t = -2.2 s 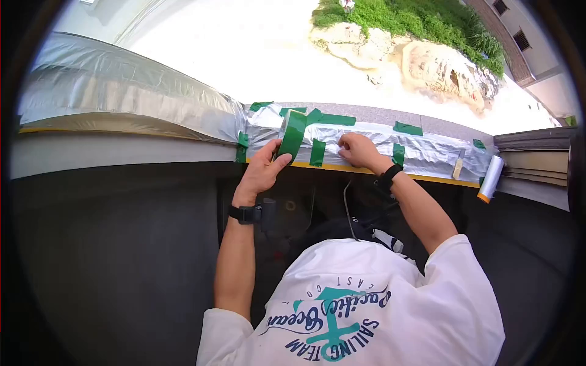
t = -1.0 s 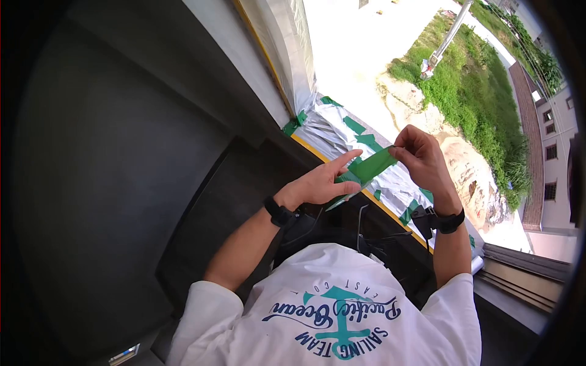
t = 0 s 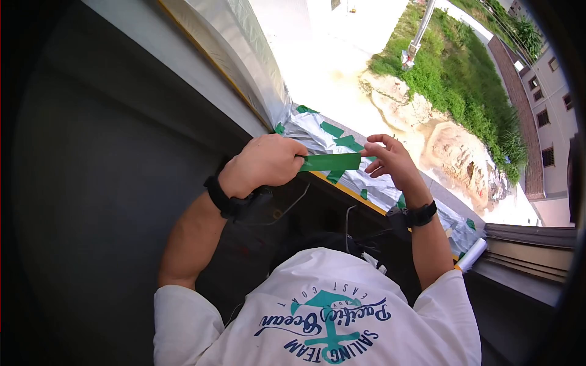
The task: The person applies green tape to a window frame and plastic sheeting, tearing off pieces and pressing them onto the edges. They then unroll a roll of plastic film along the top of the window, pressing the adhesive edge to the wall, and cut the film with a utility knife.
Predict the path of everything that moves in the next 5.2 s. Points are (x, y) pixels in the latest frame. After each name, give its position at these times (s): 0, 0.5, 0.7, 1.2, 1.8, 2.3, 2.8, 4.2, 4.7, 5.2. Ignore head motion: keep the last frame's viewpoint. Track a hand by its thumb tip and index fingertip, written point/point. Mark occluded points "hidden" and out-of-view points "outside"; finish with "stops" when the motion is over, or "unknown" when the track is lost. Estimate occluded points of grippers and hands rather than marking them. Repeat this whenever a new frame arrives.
green tape roll: hidden hidden hidden (265, 154) (298, 176) (284, 155) (335, 161) (346, 168) stops
strip of green tape: (331, 162) (316, 163) (311, 163) hidden hidden hidden (421, 148) (302, 182) (230, 157) (251, 149)
left hand: (300, 158)/(300, 154) (305, 168)/(308, 156) (305, 169)/(308, 153) (314, 175)/(311, 161) (317, 156)/(318, 156) (296, 129)/(297, 134) (355, 179)/(357, 146) (279, 209)/(284, 206) (220, 189)/(229, 185) (233, 187)/(242, 183)
right hand: (369, 142)/(366, 143) (315, 172)/(309, 155) (317, 167)/(314, 153) (321, 172)/(327, 168) (333, 164)/(333, 162) (364, 138)/(371, 142) (421, 141)/(416, 143) (341, 183)/(321, 143) (236, 154)/(249, 114) (278, 105)/(279, 99)

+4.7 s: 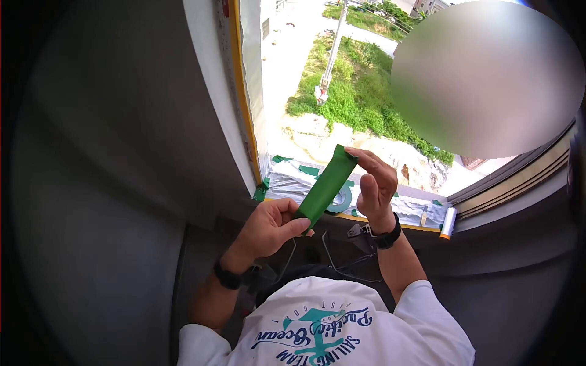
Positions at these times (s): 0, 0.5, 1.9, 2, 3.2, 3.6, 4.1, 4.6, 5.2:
strip of green tape: (326, 188) (335, 180) (321, 192) (327, 188) (248, 125) (238, 123) (251, 130) (240, 122) (234, 115)
left hand: (306, 223)/(308, 219) (322, 215)/(323, 211) (306, 223)/(308, 216) (310, 220)/(310, 213) (259, 138)/(266, 140) (251, 128)/(262, 130) (258, 146)/(265, 151) (250, 133)/(261, 135) (247, 125)/(256, 130)
right hand: (360, 174)/(348, 150) (357, 143)/(355, 139) (357, 137)/(359, 124) (360, 138)/(367, 118) (250, 101)/(231, 81) (239, 103)/(214, 90) (265, 101)/(244, 61) (243, 97)/(222, 74) (232, 91)/(214, 71)

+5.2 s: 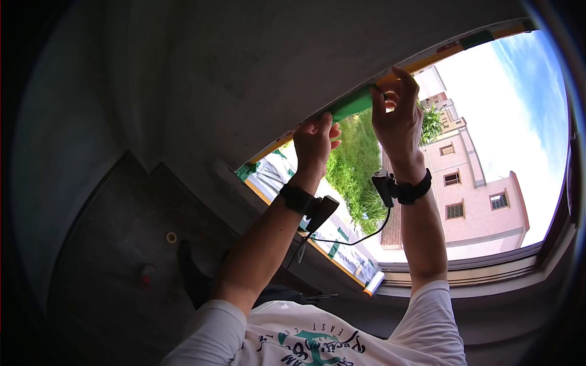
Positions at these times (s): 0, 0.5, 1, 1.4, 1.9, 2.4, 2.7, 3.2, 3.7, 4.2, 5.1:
strip of green tape: (351, 103) (350, 104) (354, 101) (353, 102) (351, 104) (358, 103) (364, 105) (365, 102) (355, 97) (359, 101) (347, 96)
left hand: (328, 113)/(330, 124) (329, 112)/(330, 118) (330, 110)/(330, 116) (330, 110)/(329, 119) (326, 115)/(324, 124) (325, 116)/(320, 129) (336, 131)/(322, 136) (363, 122)/(350, 116) (352, 120)/(346, 115) (359, 119)/(369, 110) (337, 124)/(355, 107)
right hand: (376, 88)/(393, 68) (376, 87)/(393, 67) (376, 86)/(392, 69) (374, 87)/(405, 77) (373, 87)/(405, 80) (375, 90)/(401, 86) (389, 117)/(392, 113) (375, 115)/(372, 111) (357, 103)/(349, 104) (353, 102)/(347, 104) (349, 108)/(342, 101)

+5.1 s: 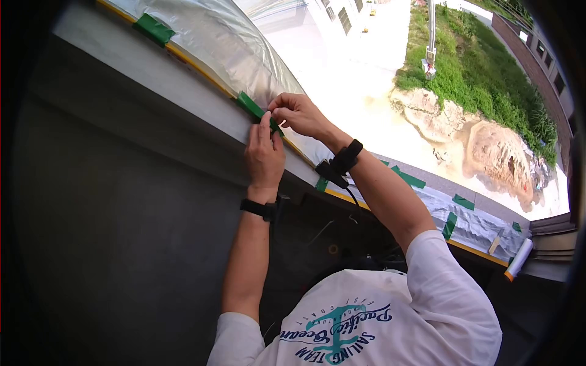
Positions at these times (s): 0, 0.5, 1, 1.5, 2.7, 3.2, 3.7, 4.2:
left hand: (278, 134)/(270, 112) (278, 131)/(270, 111) (279, 132)/(271, 112) (278, 132)/(268, 113) (266, 210)/(263, 198) (249, 232)/(247, 223) (245, 237)/(242, 228) (251, 240)/(249, 233)
right hand: (276, 112)/(271, 112) (274, 116)/(271, 114) (280, 111)/(277, 109) (255, 103)/(253, 106) (271, 154)/(266, 119) (283, 153)/(284, 130) (274, 132)/(285, 130) (261, 126)/(274, 121)

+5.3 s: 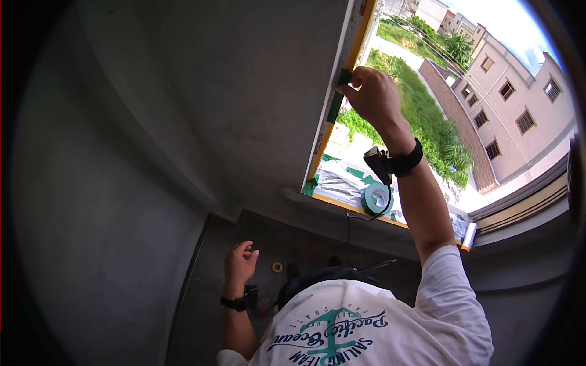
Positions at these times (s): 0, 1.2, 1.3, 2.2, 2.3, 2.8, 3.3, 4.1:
left hand: (257, 252)/(251, 243) (256, 258)/(249, 248) (256, 259)/(249, 249) (317, 210)/(306, 215) (335, 173)/(325, 179) (336, 122)/(330, 130) (382, 216)/(383, 202) (386, 206)/(381, 198)
right hand: (339, 86)/(354, 86) (340, 93)/(352, 110) (337, 100)/(348, 115) (389, 186)/(388, 188) (400, 192)/(402, 199) (418, 201)/(414, 208) (399, 189)/(395, 190) (391, 208)/(391, 203)

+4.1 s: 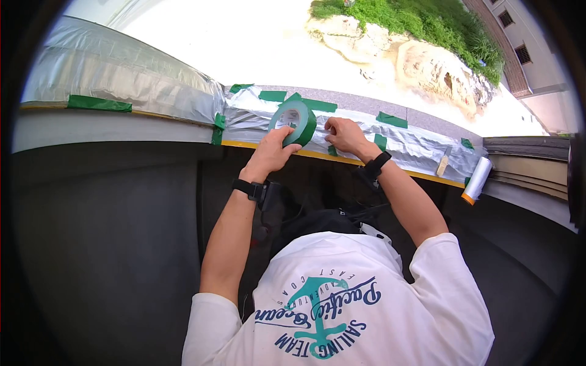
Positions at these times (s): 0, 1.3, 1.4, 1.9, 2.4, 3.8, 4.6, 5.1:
green tape roll: (293, 124) (256, 143) (255, 145) (239, 152) (233, 152) (224, 148) (213, 181) hidden
left hand: (298, 146)/(292, 134) (264, 174)/(254, 157) (262, 175)/(253, 159) (251, 188)/(238, 168) (245, 183)/(230, 160) (231, 160)/(211, 115) (226, 153)/(232, 145) (196, 139)/(196, 129)
right hand: (327, 138)/(329, 130) (276, 140)/(281, 136) (271, 141)/(274, 134) (256, 146)/(259, 133) (244, 136)/(244, 133) (228, 86)/(221, 86) (287, 87)/(282, 80) (324, 76)/(316, 46)

